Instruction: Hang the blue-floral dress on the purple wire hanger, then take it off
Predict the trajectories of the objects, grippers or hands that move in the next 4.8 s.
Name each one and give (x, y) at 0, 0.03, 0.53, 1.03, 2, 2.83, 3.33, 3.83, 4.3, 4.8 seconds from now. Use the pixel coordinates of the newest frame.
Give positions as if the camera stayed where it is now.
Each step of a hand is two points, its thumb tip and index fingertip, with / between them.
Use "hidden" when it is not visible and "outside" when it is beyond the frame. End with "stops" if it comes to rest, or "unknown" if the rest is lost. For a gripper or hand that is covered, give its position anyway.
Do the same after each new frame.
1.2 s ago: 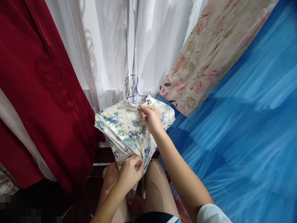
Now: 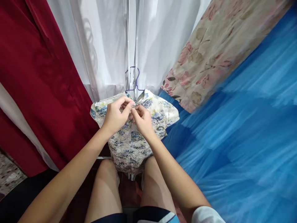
white dress with blue floral print: (131, 135) (131, 136) (132, 130) (145, 125) (150, 143) (140, 166) (123, 148) (131, 135) (137, 139) (140, 138)
left hand: (133, 104)/(134, 105) (135, 105)/(135, 106) (92, 93)/(95, 94) (115, 123)/(115, 124) (150, 134)/(151, 138) (118, 158)/(119, 161) (96, 113)/(102, 113) (113, 102)/(115, 104) (110, 103)/(109, 97) (106, 106)/(109, 107)
right hand: (131, 106)/(132, 113) (132, 106)/(133, 113) (135, 126)/(139, 133) (155, 129)/(157, 136) unknown

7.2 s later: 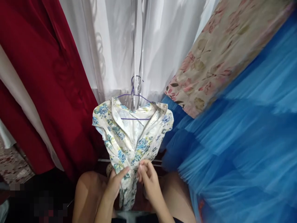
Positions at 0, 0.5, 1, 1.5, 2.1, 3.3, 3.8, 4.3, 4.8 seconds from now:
white dress with blue floral print: (131, 146) (133, 147) (132, 147) (131, 148) (129, 146) (135, 143) (131, 137) (129, 137) (132, 132)
left hand: (127, 165)/(125, 158) (135, 170)/(131, 154) (136, 170)/(132, 156) (135, 173)/(133, 157) (119, 164)/(118, 162) (139, 177)/(139, 184) (141, 178)/(142, 182) (132, 105)/(138, 99) (134, 106)/(135, 108)
right hand: (141, 165)/(140, 167) (140, 161)/(141, 154) (141, 158)/(142, 160) (139, 159)/(136, 157) (139, 163)/(137, 162) (141, 154)/(139, 155) (139, 100)/(138, 101) (140, 108)/(136, 107) (137, 112)/(133, 111)

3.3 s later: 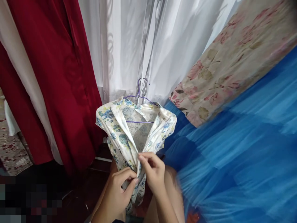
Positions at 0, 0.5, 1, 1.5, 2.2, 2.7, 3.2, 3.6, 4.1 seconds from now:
white dress with blue floral print: (135, 144) (132, 137) (130, 138) (134, 133) (132, 134) (130, 133) (133, 145) (133, 158) (145, 146)
left hand: (136, 178)/(135, 185) (138, 180)/(138, 184) (136, 106)/(143, 101) (138, 107)/(139, 109) (139, 104)/(139, 106) (120, 89)/(121, 92) (116, 124)/(115, 126) (143, 130)/(144, 133) (116, 132)/(114, 137)
right hand: (140, 156)/(138, 156) (144, 102)/(143, 102) (144, 109)/(140, 108) (141, 114)/(137, 112) (139, 113)/(143, 112) (132, 119)/(137, 124) (138, 144)/(141, 148) (136, 140)/(136, 147) (161, 109)/(162, 112)

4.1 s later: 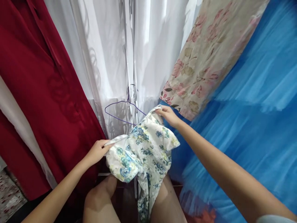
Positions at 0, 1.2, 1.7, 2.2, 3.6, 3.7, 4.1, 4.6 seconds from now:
white dress with blue floral print: (146, 152) (131, 143) (125, 146) (118, 149) (127, 147) (129, 147) (139, 141) (133, 143)
purple wire hanger: (127, 110) (127, 110) (132, 108) (136, 106) (136, 109) stops
left hand: (114, 144)/(113, 150) (108, 111)/(107, 108) unknown
right hand: (154, 111)/(155, 114) (164, 109)/(162, 113) (123, 172)/(113, 135) (153, 133)/(156, 113) (135, 152)/(135, 161) (137, 158)/(138, 166) (140, 161)/(143, 168) (141, 114)/(142, 119)

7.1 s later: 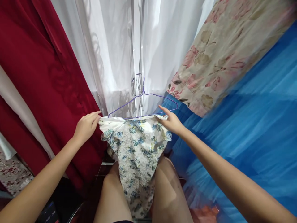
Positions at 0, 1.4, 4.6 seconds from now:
white dress with blue floral print: (135, 152) (144, 145) (131, 144)
left hand: (102, 120)/(104, 120) (117, 106)/(112, 113) (130, 167)/(131, 158)
right hand: (158, 120)/(157, 112) (169, 116)/(173, 118) (143, 159)/(144, 166)

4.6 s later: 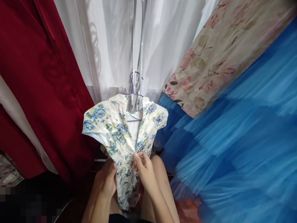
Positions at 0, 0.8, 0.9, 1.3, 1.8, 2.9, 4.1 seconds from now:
white dress with blue floral print: (125, 141) (125, 134) (125, 134) (127, 140) (126, 136) (130, 160) (131, 130)
left hand: (122, 163)/(124, 155) (130, 161)/(132, 165) (131, 163)/(132, 167) (125, 115)/(128, 109) (125, 107)/(126, 110) (138, 132)/(137, 126) (107, 96)/(107, 90)
right hand: (136, 156)/(137, 162) (134, 118)/(135, 121) (135, 105)/(137, 107) (133, 111)/(136, 117) (127, 112)/(132, 118) (131, 147)/(128, 145) (147, 103)/(145, 108)

